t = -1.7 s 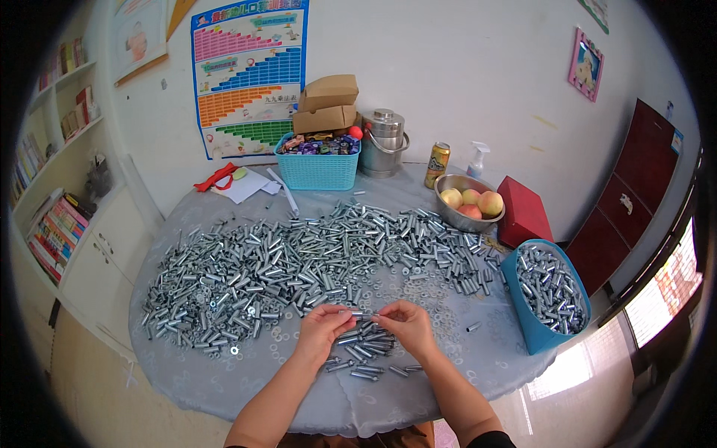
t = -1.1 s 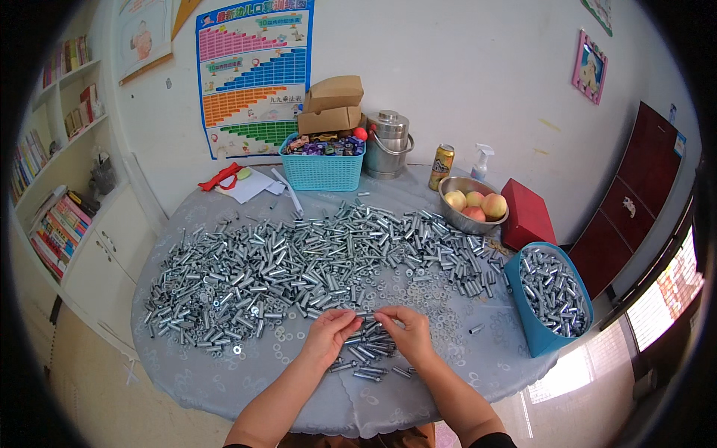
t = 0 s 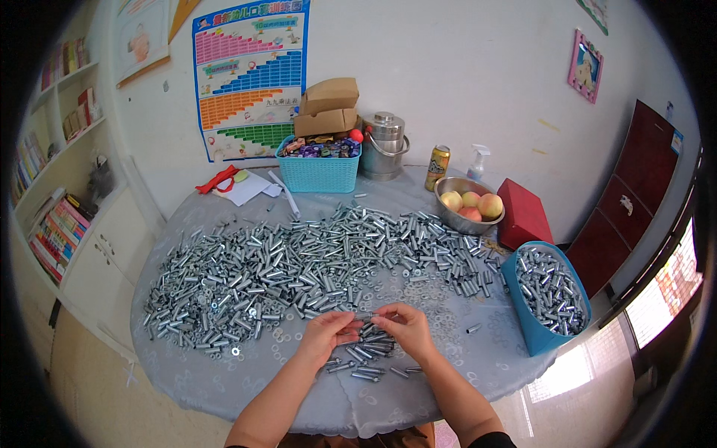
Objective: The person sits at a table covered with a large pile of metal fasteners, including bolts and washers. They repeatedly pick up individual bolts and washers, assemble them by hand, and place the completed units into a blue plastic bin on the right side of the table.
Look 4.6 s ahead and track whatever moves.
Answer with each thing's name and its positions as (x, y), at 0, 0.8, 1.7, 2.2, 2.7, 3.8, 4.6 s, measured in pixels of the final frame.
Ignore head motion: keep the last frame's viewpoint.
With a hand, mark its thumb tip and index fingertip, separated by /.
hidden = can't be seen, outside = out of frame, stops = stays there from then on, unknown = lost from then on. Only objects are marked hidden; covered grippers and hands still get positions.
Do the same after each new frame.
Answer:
silver expansion bolt: (360, 320) (344, 302) (352, 304) (351, 309) (358, 313) (360, 319) (347, 328)
left hand: (348, 318)/(351, 315) (334, 305)/(338, 303) (338, 308)/(342, 306) (340, 311)/(344, 311) (346, 315)/(350, 313) (347, 316)/(350, 312) (349, 332)/(348, 324)
right hand: (375, 322)/(377, 314) (379, 310)/(382, 305) (364, 311)/(369, 304) (373, 311)/(371, 301) (381, 301)/(376, 311) (371, 316)/(370, 312) (419, 284)/(421, 285)

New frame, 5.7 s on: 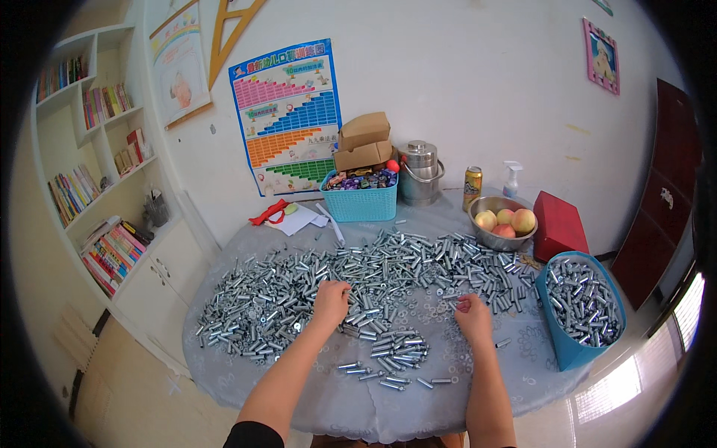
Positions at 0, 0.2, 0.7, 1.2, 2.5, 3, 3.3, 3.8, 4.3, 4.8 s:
silver expansion bolt: hidden hidden (345, 298) (387, 318) (394, 316) (394, 317) (396, 317) (397, 318) (399, 319) (404, 326)
metal bolt sleeve: (456, 304) (452, 303) (444, 298) (426, 312) hidden hidden hidden hidden hidden hidden
left hand: (346, 295)/(349, 289) (350, 298)/(352, 290) (348, 295)/(345, 292) (384, 318)/(385, 316) (383, 317)/(386, 317) (385, 317)/(388, 317) (386, 318)/(389, 318) (387, 319)/(391, 319) (389, 320)/(392, 319) (393, 325)/(397, 325)
right hand: (458, 313)/(462, 301) (456, 309)/(459, 298) (451, 300)/(449, 291) (428, 318)/(425, 308) (427, 323)/(431, 318) (432, 325)/(434, 320) (431, 324)/(434, 319) (429, 324)/(434, 319) (431, 327)/(435, 319) (424, 320)/(424, 316)

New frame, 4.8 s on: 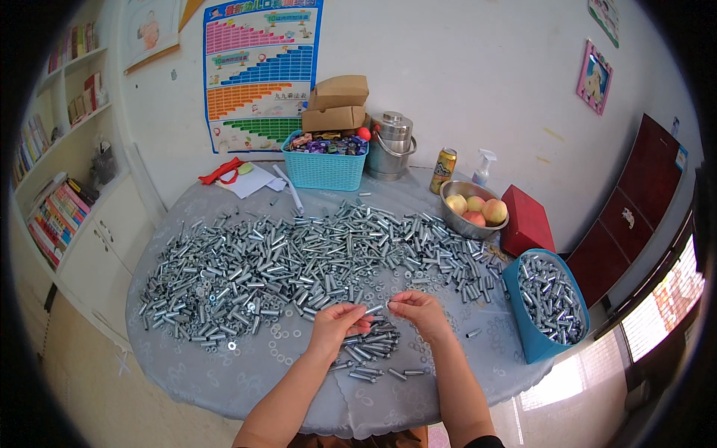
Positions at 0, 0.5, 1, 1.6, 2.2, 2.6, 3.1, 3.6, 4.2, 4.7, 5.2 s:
silver expansion bolt: (372, 310) (372, 309) (373, 309) (372, 306) (355, 297) (362, 301) (369, 306) (367, 305) (366, 305) (371, 307) (371, 320)
small hex nut: hidden hidden hidden hidden hidden (416, 291) (383, 300) (382, 301) (382, 302) (381, 308) hidden
left hand: (361, 309)/(364, 309) (359, 309)/(362, 310) (360, 308)/(363, 311) (360, 310)/(363, 304) (345, 299)/(349, 296) (352, 304)/(355, 301) (357, 308)/(361, 307) (355, 306)/(359, 305) (353, 305)/(357, 304) (358, 308)/(361, 304) (313, 289)/(312, 285)
right hand: (393, 305)/(393, 300) (396, 300)/(389, 297) (393, 304)/(390, 300) (396, 300)/(393, 296) (426, 294)/(430, 291) (414, 296)/(419, 289) (389, 304)/(386, 297) (392, 300)/(385, 312) (393, 299)/(383, 306) (378, 312)/(375, 306) (375, 322)/(377, 316)

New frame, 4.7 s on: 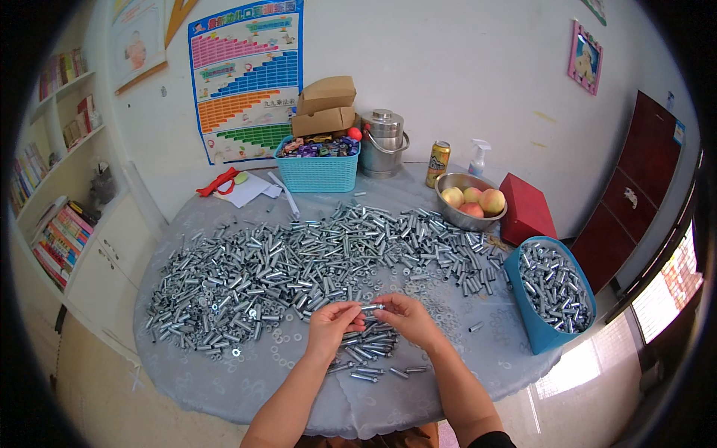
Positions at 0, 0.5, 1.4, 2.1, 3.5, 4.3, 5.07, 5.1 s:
silver expansion bolt: hidden hidden (321, 294) (342, 294) (350, 301) (347, 301) (362, 307) (363, 307)
left hand: (357, 309)/(360, 305) (312, 292)/(311, 288) (328, 296)/(320, 290) (344, 296)/(343, 286) (360, 309)/(357, 295) (352, 305)/(349, 296) (351, 306)/(350, 305) (351, 305)/(350, 305)
right hand: (377, 311)/(374, 306) (375, 322)/(377, 315) (443, 277)/(443, 271) (376, 261)/(375, 255) (417, 297)/(415, 290) (409, 298)/(412, 295) (379, 311)/(376, 304) (379, 311)/(376, 304)

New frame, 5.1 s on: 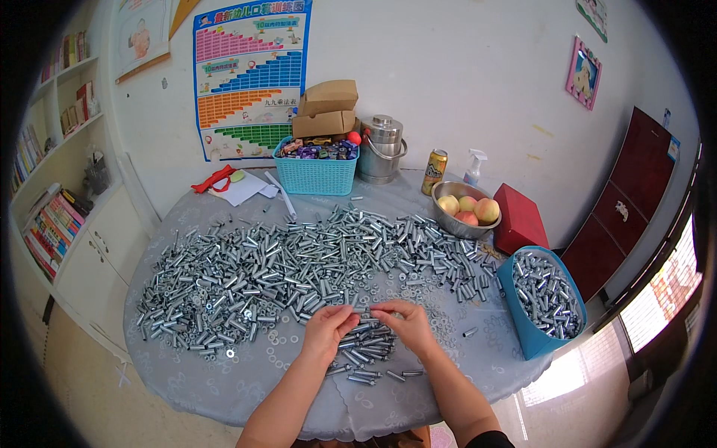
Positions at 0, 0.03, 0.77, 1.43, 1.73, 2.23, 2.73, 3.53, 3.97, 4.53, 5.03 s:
right hand: (376, 315)/(374, 307) (376, 315)/(373, 307) (400, 312)/(401, 306) (395, 307)/(397, 305) (396, 306)/(398, 302) (393, 304)/(394, 300) (384, 304)/(382, 300) (385, 306)/(382, 295) (382, 308)/(386, 300) (381, 310)/(380, 302) (388, 300)/(379, 311)

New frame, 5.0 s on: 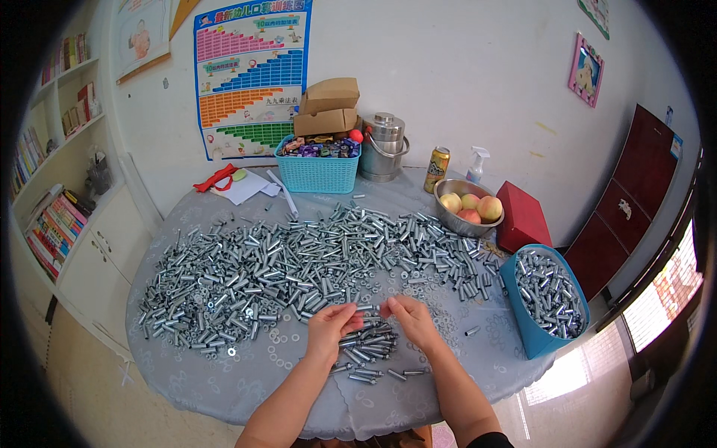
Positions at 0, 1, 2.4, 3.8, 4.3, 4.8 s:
handful of assembled bolts: hidden (374, 341) (366, 337) (551, 282) hidden hidden
left hand: (352, 308)/(354, 306) (362, 318)/(362, 310) (334, 333)/(341, 327) (330, 333)/(336, 329) (329, 336)/(331, 329) (362, 347)/(352, 319)
right hand: (389, 299)/(380, 309) (381, 299)/(378, 318) (379, 349)/(364, 319) (548, 278)/(557, 273) (503, 291)/(501, 276) (379, 350)/(373, 319)

